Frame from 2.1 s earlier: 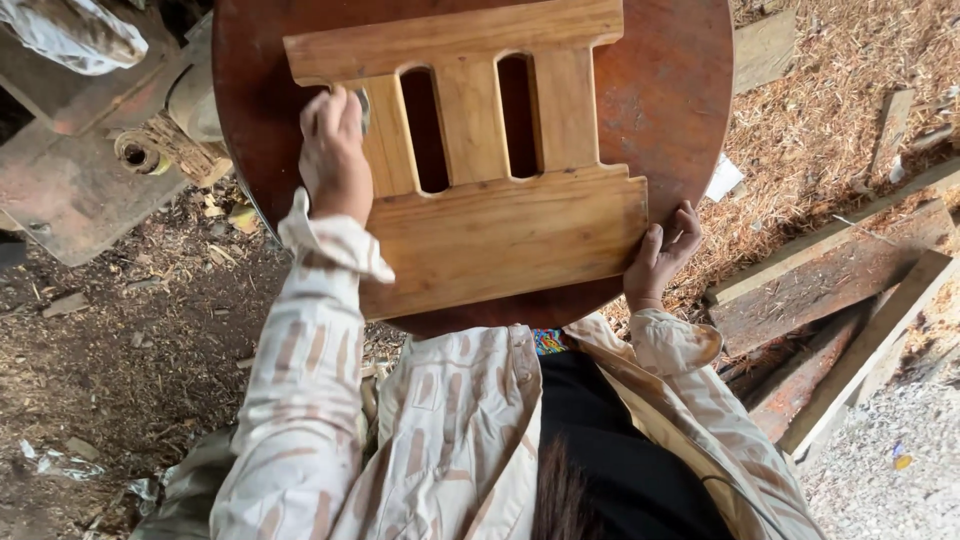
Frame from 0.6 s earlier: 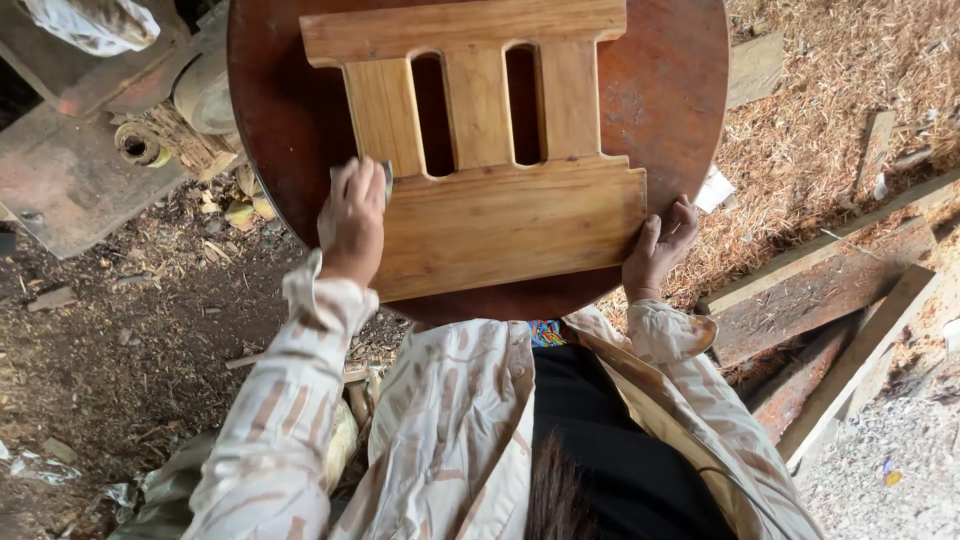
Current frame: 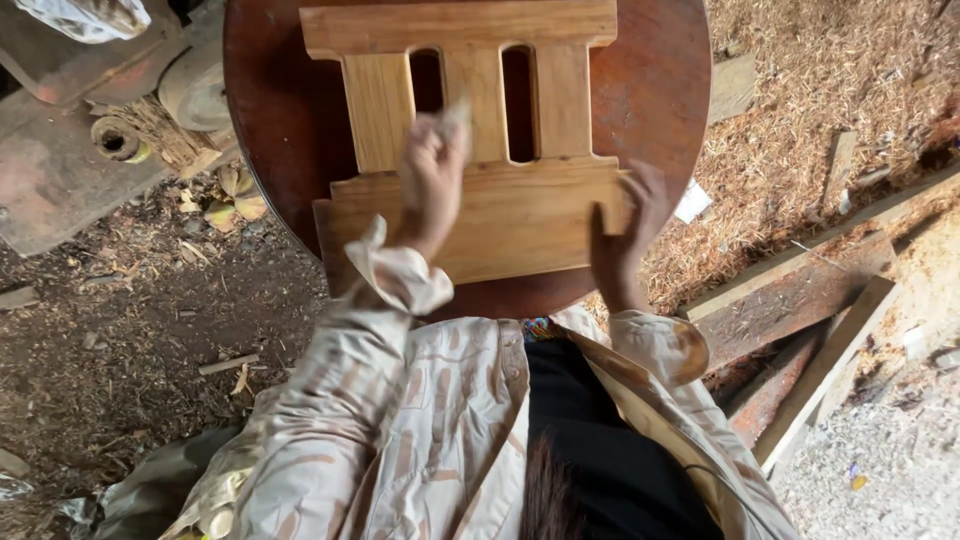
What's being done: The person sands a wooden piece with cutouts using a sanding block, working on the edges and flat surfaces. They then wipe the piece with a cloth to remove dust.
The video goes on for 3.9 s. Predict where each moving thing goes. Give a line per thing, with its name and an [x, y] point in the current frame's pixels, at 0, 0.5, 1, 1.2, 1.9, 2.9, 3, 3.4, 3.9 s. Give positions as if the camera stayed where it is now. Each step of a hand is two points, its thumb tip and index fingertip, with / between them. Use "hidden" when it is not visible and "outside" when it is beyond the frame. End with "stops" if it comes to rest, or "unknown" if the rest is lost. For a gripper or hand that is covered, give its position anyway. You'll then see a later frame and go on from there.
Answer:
wooden panel with two slots: [474, 147] [469, 144] [463, 148] [459, 150] stops
small dark sanding pad: [454, 126] [505, 187] [484, 170] [473, 78] [467, 127] [457, 92] [453, 82] [457, 87] [451, 67]
left hand: [458, 125]/[456, 127] [453, 163]/[425, 105] [452, 229]/[427, 185] [474, 266]/[434, 208] [421, 220]/[375, 170] [404, 206]/[354, 164] stops
right hand: [598, 204]/[620, 180] [498, 177]/[514, 151] [475, 193]/[463, 183] [485, 113]/[454, 96] [472, 144]/[448, 126] [463, 114]/[441, 94] [460, 99]/[438, 84] [455, 104]/[441, 89] [442, 81]/[432, 63]

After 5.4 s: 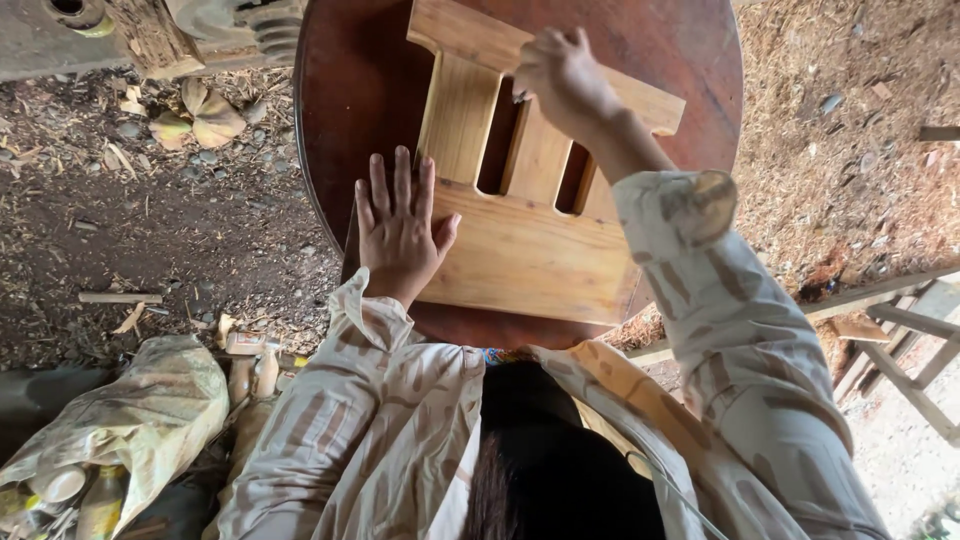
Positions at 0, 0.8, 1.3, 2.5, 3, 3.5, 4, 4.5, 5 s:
small dark sanding pad: [528, 78] [603, 71] [608, 109] [590, 208] [595, 202] [590, 176] [621, 174] [641, 149] [640, 122]
right hand: [540, 73]/[525, 83] [593, 72]/[595, 71] [625, 108]/[601, 114] [597, 196]/[602, 208] [611, 196]/[603, 198] [604, 178]/[600, 185] [617, 166]/[629, 178] [640, 149]/[650, 165] [636, 126]/[645, 130]

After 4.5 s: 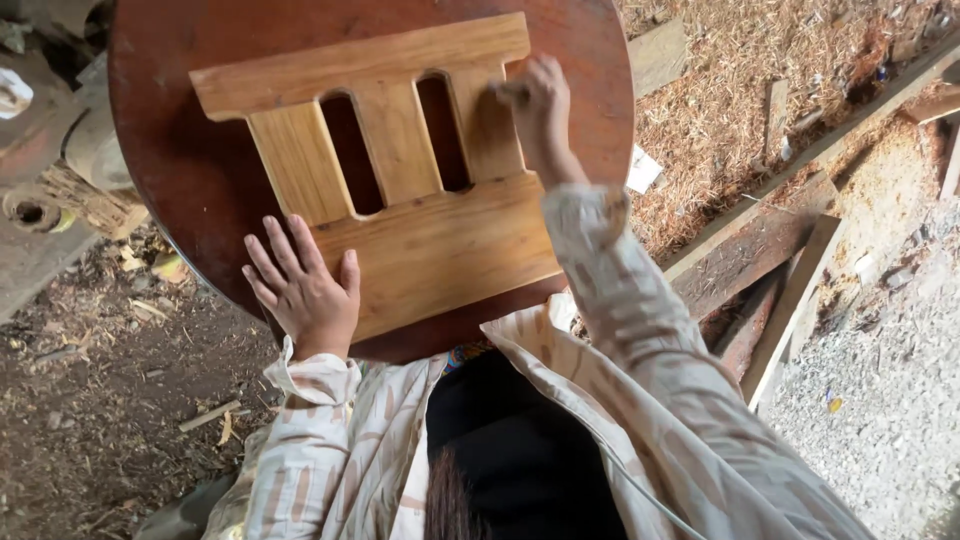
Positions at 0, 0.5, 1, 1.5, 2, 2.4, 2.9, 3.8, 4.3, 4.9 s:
wooden panel with two slots: [402, 183] [404, 184] [405, 194] [410, 209] [431, 220] [424, 209] [435, 217] [451, 282] [414, 297] [399, 266]
small dark sanding pad: [504, 90] [492, 63] [482, 66] [505, 165] [432, 242] [674, 234] [596, 239] [385, 311] [377, 300] [338, 320]
left hand: [350, 249]/[292, 216] [349, 249]/[292, 216] [353, 252]/[295, 219] [356, 255]/[297, 221] [346, 262]/[299, 225] [453, 237]/[408, 202] [533, 306]/[535, 253] [340, 333]/[306, 291] [319, 352]/[296, 304] [289, 308]/[261, 279]
right hand: [505, 90]/[518, 101] [492, 68]/[499, 68] [468, 73]/[488, 70] [494, 165]/[513, 166] [443, 244]/[444, 243] [670, 237]/[680, 236] [604, 240]/[615, 238] [399, 332]/[388, 319] [410, 311]/[401, 290] [347, 346]/[330, 326]

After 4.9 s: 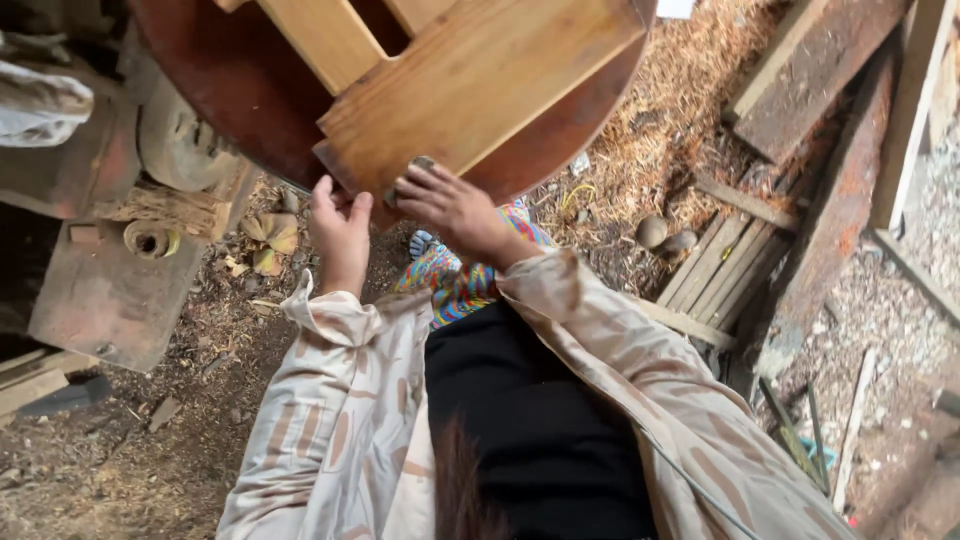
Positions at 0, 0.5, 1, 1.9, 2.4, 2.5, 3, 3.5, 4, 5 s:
wooden panel with two slots: [442, 60] [444, 80] [444, 85] [435, 128] [410, 148] [410, 148] [410, 148] [410, 148] [322, 44] [399, 105]
small dark sanding pad: [410, 177] [395, 171] [380, 196] [491, 139] [524, 148] [541, 153] [541, 151] [514, 78] [468, 68] [478, 69]
stained white cloth: [39, 105] [39, 105] [39, 105] [39, 105] [39, 105] [39, 105] [39, 105] [39, 105] [39, 105] [186, 266]
left hand: [364, 195]/[329, 177] [377, 209]/[360, 196] [376, 225]/[359, 199] [369, 199]/[357, 203] [330, 249]/[349, 220] [322, 277]/[355, 241] [305, 285]/[347, 239] [194, 240]/[211, 245] [100, 135]/[92, 140] [62, 270]/[90, 246]
right hand: [427, 201]/[404, 186] [418, 193]/[389, 176] [402, 214]/[369, 205] [508, 155]/[494, 144] [537, 173]/[525, 153] [549, 181]/[541, 153] [551, 167]/[540, 153] [528, 103]/[514, 85] [474, 87]/[470, 73] [481, 82]/[472, 64]

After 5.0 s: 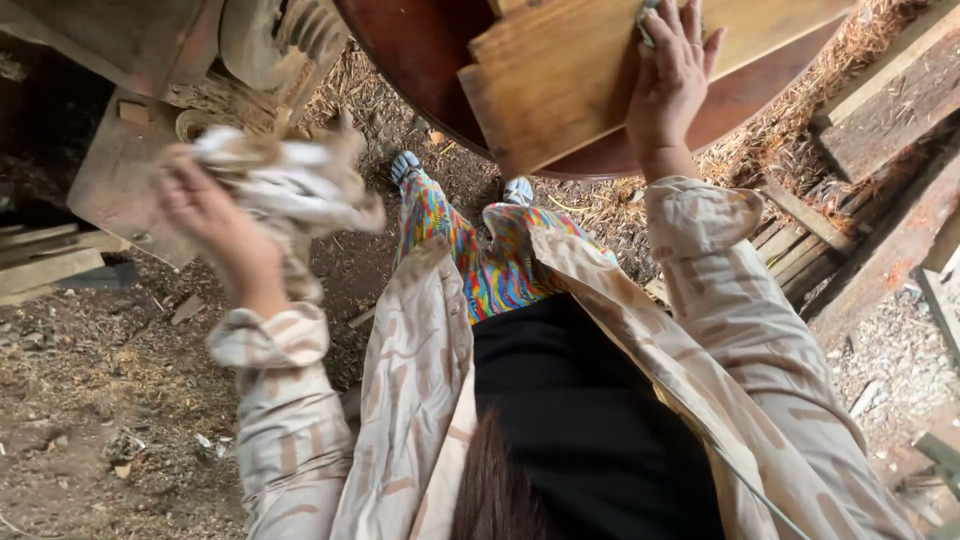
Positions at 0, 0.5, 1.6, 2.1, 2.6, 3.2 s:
wooden panel with two slots: [607, 52] [637, 61] [635, 64] [628, 77] [623, 75] [630, 57]
small dark sanding pad: [651, 21] [653, 26] [653, 28] [653, 37] [650, 40] [654, 30]
stained white cloth: [282, 183] [511, 156] [479, 178] [438, 186] [483, 168] [402, 208]
left hand: [176, 168]/[198, 144] [536, 149]/[504, 156] [470, 157]/[461, 154] [414, 161]/[402, 163] [485, 176]/[496, 147] [440, 180]/[461, 143]
right hand: [649, 38]/[645, 14] [644, 43]/[639, 20] [641, 48]/[631, 25] stops

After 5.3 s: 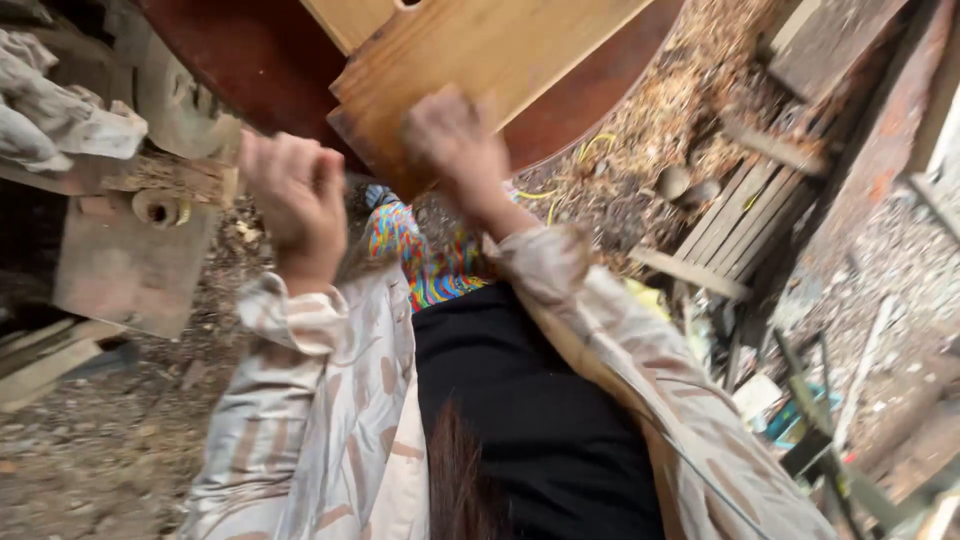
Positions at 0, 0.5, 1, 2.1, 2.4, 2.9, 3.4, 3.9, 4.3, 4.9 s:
wooden panel with two slots: [458, 37] [475, 0] [481, 10] [469, 0] [479, 1] [475, 12] stops
small dark sanding pad: [427, 120] [477, 96] [517, 83] [607, 1] [628, 7] outside outside [785, 81] [703, 253] [693, 222]
stained white cloth: [57, 112] [57, 112] [57, 112] [57, 112] [57, 112] [57, 112] [57, 112] [57, 112] outside [238, 144]
left hand: [331, 152]/[335, 171] [467, 124]/[437, 80] [466, 123]/[441, 77] [480, 133]/[441, 80] [466, 176]/[406, 128] [393, 209]/[365, 203] [368, 206]/[378, 188] [177, 189]/[179, 200] outside [127, 201]/[126, 201]
right hand: [492, 114]/[464, 91] [499, 109]/[484, 80] [529, 104]/[511, 85] [601, 38]/[580, 10] [621, 39]/[606, 22] outside outside [782, 86]/[780, 80] [711, 247]/[697, 254] [701, 218]/[691, 215]

